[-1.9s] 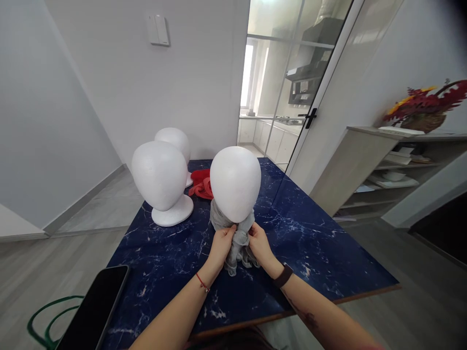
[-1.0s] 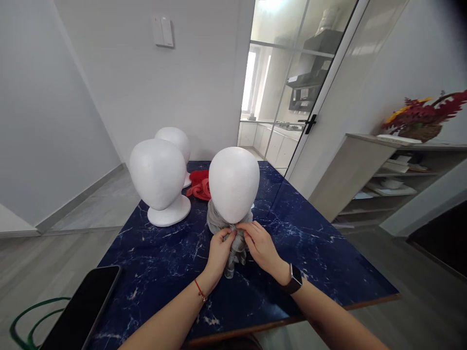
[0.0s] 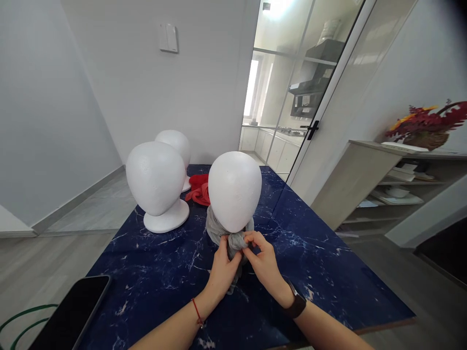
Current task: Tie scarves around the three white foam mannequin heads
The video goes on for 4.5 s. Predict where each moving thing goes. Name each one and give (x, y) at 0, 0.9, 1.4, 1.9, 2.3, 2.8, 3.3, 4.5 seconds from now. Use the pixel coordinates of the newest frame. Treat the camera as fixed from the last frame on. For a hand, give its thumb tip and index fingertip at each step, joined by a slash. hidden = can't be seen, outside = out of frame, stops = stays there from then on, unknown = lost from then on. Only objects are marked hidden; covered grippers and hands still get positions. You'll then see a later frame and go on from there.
gray scarf: (235, 244) (239, 245) (240, 244) (239, 244) (234, 245) (230, 246) (231, 244) (239, 258)
left hand: (241, 249)/(238, 236) (239, 246)/(237, 235) (238, 247)/(235, 236) (236, 245)/(236, 234) (240, 250)/(228, 235) (230, 265)/(222, 257) (223, 269)/(232, 263) (236, 255)/(242, 248)
right hand: (245, 247)/(243, 247) (256, 243)/(259, 245) (261, 234)/(263, 233) (250, 253)/(253, 236) (252, 230)/(252, 229) (249, 221)/(252, 220) (257, 216)/(259, 216) (248, 282)/(248, 275)

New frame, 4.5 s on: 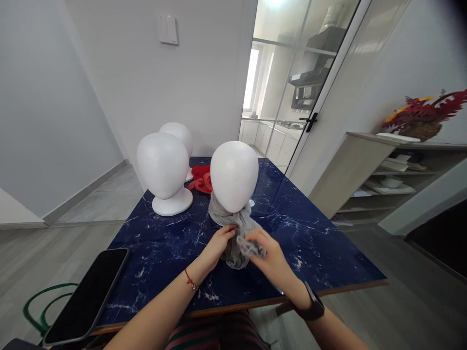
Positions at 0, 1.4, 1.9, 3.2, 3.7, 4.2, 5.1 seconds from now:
white foam mannequin head: (234, 179) (233, 179) (253, 170) (280, 156) (271, 146) stops
gray scarf: (238, 233) (234, 236) (241, 225) (269, 196) (262, 178) (263, 177) (263, 174)
left hand: (235, 232)/(241, 227) (221, 225)/(217, 203) (231, 212)/(231, 197) (263, 191)/(259, 177) (248, 203)/(248, 189) (247, 202)/(251, 189) (221, 222)/(219, 229)
right hand: (245, 249)/(245, 244) (236, 222)/(238, 196) unknown

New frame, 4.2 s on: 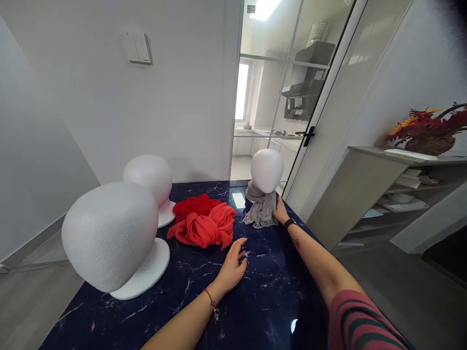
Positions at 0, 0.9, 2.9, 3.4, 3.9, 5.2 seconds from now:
white foam mannequin head: (114, 240) (114, 240) (118, 240) (140, 254) (167, 270) (203, 254)
left hand: (245, 261)/(248, 240) (204, 326)/(201, 341) (147, 267)/(121, 262) unknown

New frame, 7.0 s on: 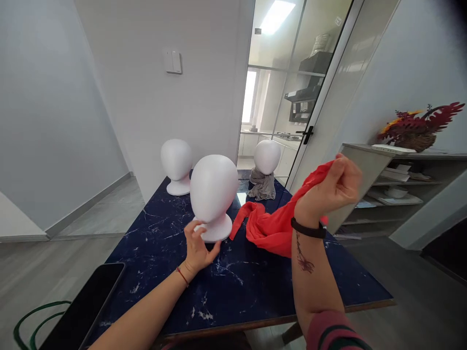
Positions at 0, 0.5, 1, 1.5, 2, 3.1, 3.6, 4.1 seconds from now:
coral red scarf: (276, 226) (270, 228) (269, 237) (281, 217) (288, 315) (218, 217) (222, 227) (222, 240)
left hand: (217, 237)/(206, 227) (218, 231)/(201, 226) (220, 228)/(205, 211) (215, 246)/(195, 228) (224, 309)/(235, 309) (135, 241)/(138, 237) (178, 257)/(176, 254) (155, 261)/(152, 263)
right hand: (347, 167)/(331, 156) (281, 169)/(278, 170) (253, 208)/(255, 203) (313, 173)/(306, 163) outside/(223, 320) (301, 214)/(298, 222) (279, 236)/(275, 221) (280, 253)/(271, 246)

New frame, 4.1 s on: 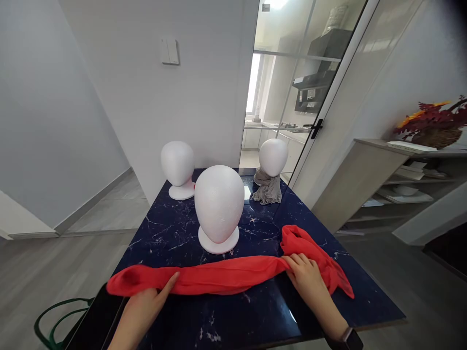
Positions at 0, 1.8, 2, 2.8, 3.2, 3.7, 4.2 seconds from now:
coral red scarf: (232, 275) (258, 184) (259, 211) (235, 256) (228, 261) (229, 260) (227, 266)
left hand: (161, 281)/(158, 284) (172, 178)/(177, 173) (181, 205)/(187, 199) unknown
right hand: (288, 267)/(279, 258) (252, 165)/(253, 165) (254, 194)/(251, 195) (232, 240)/(231, 237) (230, 237)/(223, 236) (235, 235)/(230, 231) (225, 253)/(222, 244)

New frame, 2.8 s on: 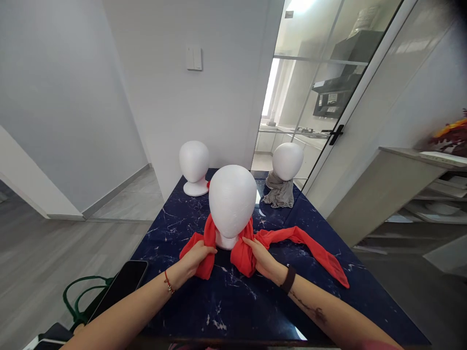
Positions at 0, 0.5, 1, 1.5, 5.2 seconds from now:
coral red scarf: (244, 253) (237, 256) (238, 255) (235, 260) (224, 258)
right hand: (242, 237)/(241, 235) (240, 234)/(233, 233) (245, 232)/(240, 229) (235, 247)/(232, 239) (251, 208)/(254, 213)

